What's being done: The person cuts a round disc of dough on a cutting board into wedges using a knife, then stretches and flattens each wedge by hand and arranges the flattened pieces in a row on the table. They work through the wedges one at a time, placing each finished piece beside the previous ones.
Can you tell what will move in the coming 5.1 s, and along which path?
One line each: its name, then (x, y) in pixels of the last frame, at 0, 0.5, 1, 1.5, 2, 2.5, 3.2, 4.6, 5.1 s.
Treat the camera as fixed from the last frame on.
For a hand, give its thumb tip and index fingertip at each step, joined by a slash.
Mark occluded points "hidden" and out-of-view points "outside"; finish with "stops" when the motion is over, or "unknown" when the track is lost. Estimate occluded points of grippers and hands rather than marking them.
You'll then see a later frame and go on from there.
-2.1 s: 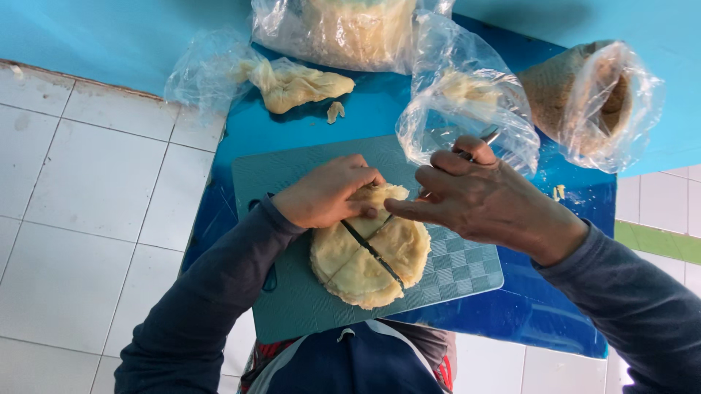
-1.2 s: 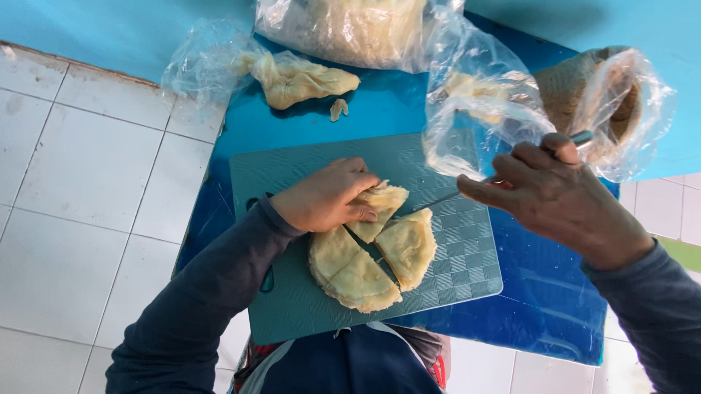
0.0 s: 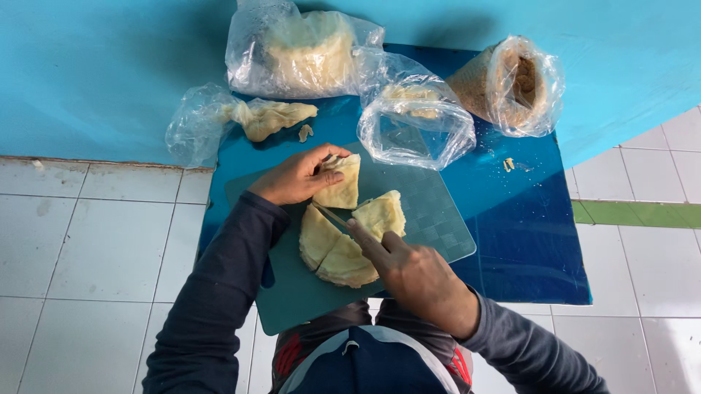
kitchen knife: (361, 234) (368, 243) (443, 239) (512, 235) (516, 243) stops
layered dough wedge: (340, 182) (328, 174) (344, 171) (362, 177) (455, 249) (411, 124) (401, 105) stops
layered dough wedge: (382, 214) (382, 214) (382, 214) (382, 214) (382, 214) (382, 214) (382, 214) (413, 194) (398, 120)
left hand: (344, 179)/(349, 157) (341, 171)/(346, 150) (336, 162)/(338, 138) (331, 161)/(331, 123) (420, 216)/(428, 191) (365, 140)/(374, 127) (371, 155)/(372, 143) (382, 181)/(382, 136) (364, 152)/(356, 149)
right hand: (381, 261)/(353, 221) (400, 269)/(359, 226) (496, 272)/(497, 235) (503, 255)/(513, 224) (414, 224)/(405, 200) (403, 97)/(398, 98) (408, 138)/(419, 124) (429, 180)/(417, 172) (392, 82)/(386, 71)

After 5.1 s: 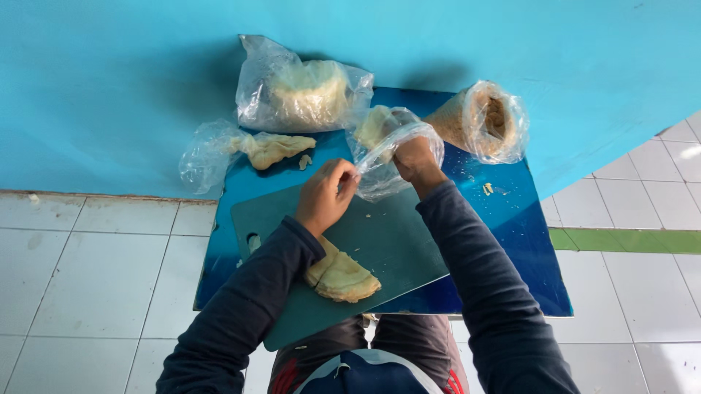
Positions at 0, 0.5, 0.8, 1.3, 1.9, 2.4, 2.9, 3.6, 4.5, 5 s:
layered dough wedge: (388, 150) (388, 131) (398, 125) (418, 125) (408, 133) (408, 133) (408, 133) (408, 133) hidden hidden
layered dough wedge: (347, 280) (347, 280) (347, 280) (347, 280) (342, 277) (347, 282) (359, 287) (413, 180) (408, 125) (411, 128)
small clear plastic bag of dough pieces: (392, 149) (397, 150) (404, 145) (401, 154) (401, 157) (401, 157) (401, 157) (401, 157) (406, 145) (409, 143)
left hand: (358, 176)/(351, 174) (370, 186)/(363, 183) (367, 184)/(362, 183) (360, 190)/(361, 180) (317, 278)/(322, 222) (315, 282)/(313, 248) (323, 286)/(331, 265) (332, 264)/(333, 230) (327, 260)/(326, 236) (342, 259)/(350, 231)
right hand: (381, 118)/(376, 109) (384, 135)/(381, 109) (383, 131)/(392, 105) (382, 150)/(388, 121) (338, 292)/(351, 256) (343, 301)/(350, 250) (360, 296)/(351, 270) (420, 164)/(412, 161) (435, 105)/(412, 96) (416, 236)/(420, 194)

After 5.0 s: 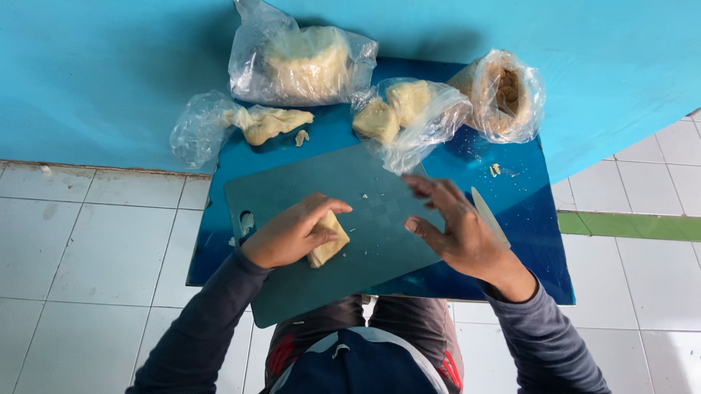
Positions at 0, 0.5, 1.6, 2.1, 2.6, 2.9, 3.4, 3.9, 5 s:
kitchen knife: (492, 221) (492, 221) (492, 221) (492, 221) hidden hidden hidden (502, 238) (528, 181)
small clear plastic bag of dough pieces: (407, 118) (414, 124) (401, 126) (398, 106) (402, 103) (407, 96) (407, 89) (403, 95) (403, 95)
left hand: (336, 240)/(345, 212) (396, 155)/(394, 143) (370, 142)/(370, 133) (367, 108)/(361, 105) (365, 118)/(373, 110) (376, 107)/(387, 103) (372, 112)/(389, 105) (305, 178)/(306, 154) (288, 247)/(286, 229)
right hand: (411, 220)/(417, 175) (463, 104)/(472, 100) (437, 122)/(432, 127) (435, 121)/(434, 110) (422, 126)/(432, 114) (434, 108)/(432, 94) (423, 118)/(428, 86) (490, 266)/(496, 246) (318, 236)/(291, 216)

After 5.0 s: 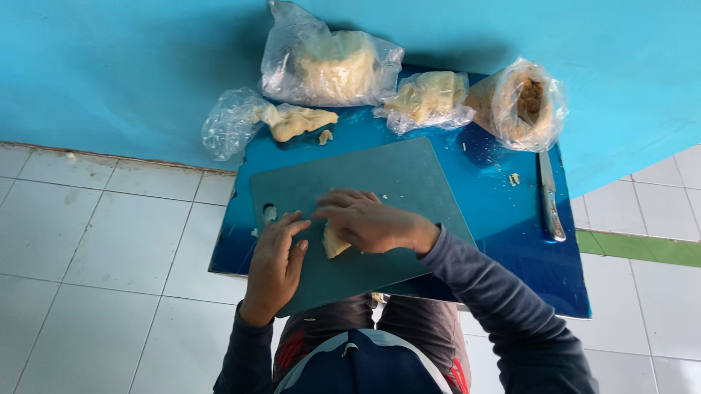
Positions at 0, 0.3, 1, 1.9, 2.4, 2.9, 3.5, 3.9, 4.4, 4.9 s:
teal cutting board: (359, 223) (358, 223) (359, 222) (233, 278) (26, 318) (202, 292) hidden hidden hidden hidden
layered dough wedge: (336, 240) (348, 237) (478, 182) (475, 180) (473, 181) (477, 181) (480, 189) (484, 191) (483, 190) (451, 195)
left hand: (306, 242)/(305, 225) (283, 245)/(285, 230) (283, 302)/(283, 274) (162, 384)/(158, 381) (24, 359)/(7, 371) (174, 259)/(161, 260) (242, 248)/(239, 251) (241, 251)/(242, 254) (228, 257)/(233, 259) (106, 271)/(110, 267)
right hand: (336, 233)/(311, 212) (351, 247)/(337, 223) (478, 175)/(483, 164) (475, 176)/(485, 160) (472, 178)/(483, 162) (473, 179)/(485, 163) (477, 186)/(489, 173) (479, 187)/(490, 177) (479, 186)/(488, 172) (452, 193)/(455, 169)

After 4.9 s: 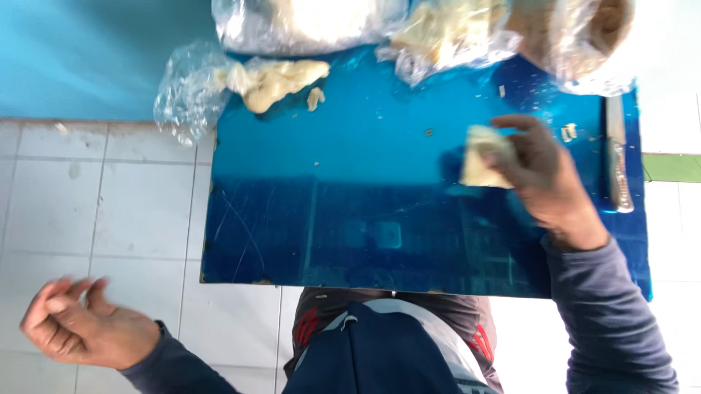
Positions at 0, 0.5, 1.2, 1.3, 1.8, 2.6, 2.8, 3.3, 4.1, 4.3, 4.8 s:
layered dough wedge: (487, 158) (420, 135) (400, 140) (402, 139) (398, 138) (404, 148) (395, 139) (379, 118) (404, 129) (403, 130) (402, 136)
thin dough sheet: hidden hidden hidden hidden hidden (440, 126) (448, 127) (435, 103) stops
left hand: (77, 301)/(83, 292) (402, 145)/(399, 143) (377, 121)/(402, 135) (391, 139)/(407, 136) (397, 153)/(402, 124) (386, 144)/(398, 130) (376, 133)/(389, 120) (362, 117)/(369, 102) (395, 134)/(399, 113) (401, 143)/(404, 114) (407, 151)/(405, 122)
right hand: (489, 157)/(494, 122) (428, 138)/(441, 99) (410, 166)/(410, 140) (413, 162)/(414, 139) (419, 156)/(416, 147) (454, 121)/(445, 122) (471, 114)/(462, 103) (433, 129)/(425, 108) (420, 154)/(429, 125) (416, 149)/(424, 128) (415, 155)/(421, 144)

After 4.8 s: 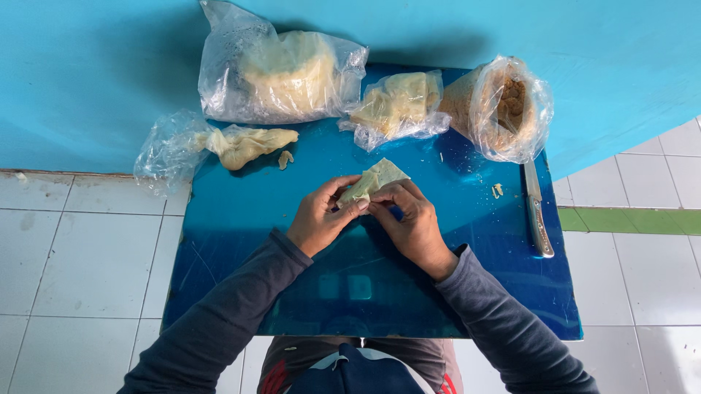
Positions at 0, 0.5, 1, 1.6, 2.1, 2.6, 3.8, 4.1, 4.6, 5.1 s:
layered dough wedge: (359, 193) (359, 198) (351, 197) (359, 201) (342, 177) (339, 175) (358, 188) (359, 193) (360, 197) (339, 178)
thin dough sheet: hidden (373, 199) (367, 201) (384, 190) (428, 161) (385, 171) stops
thin dough sheet: hidden hidden hidden hidden hidden hidden hidden (380, 190) (391, 188) (408, 162)
left hand: (364, 206)/(362, 181) (363, 205)/(364, 183) (363, 205)/(356, 185) (354, 195)/(358, 184) (327, 171)/(332, 163) (324, 168)/(331, 161) (366, 206)/(362, 173) (363, 202)/(362, 176) (359, 198)/(359, 181) (330, 172)/(332, 162)
right hand: (370, 209)/(375, 200) (384, 200)/(380, 196) (369, 212)/(365, 199) (404, 181)/(395, 178) (433, 153)/(435, 150) (383, 198)/(375, 177) (367, 207)/(376, 194) (390, 193)/(388, 189) (396, 186)/(393, 184) (410, 167)/(412, 163)

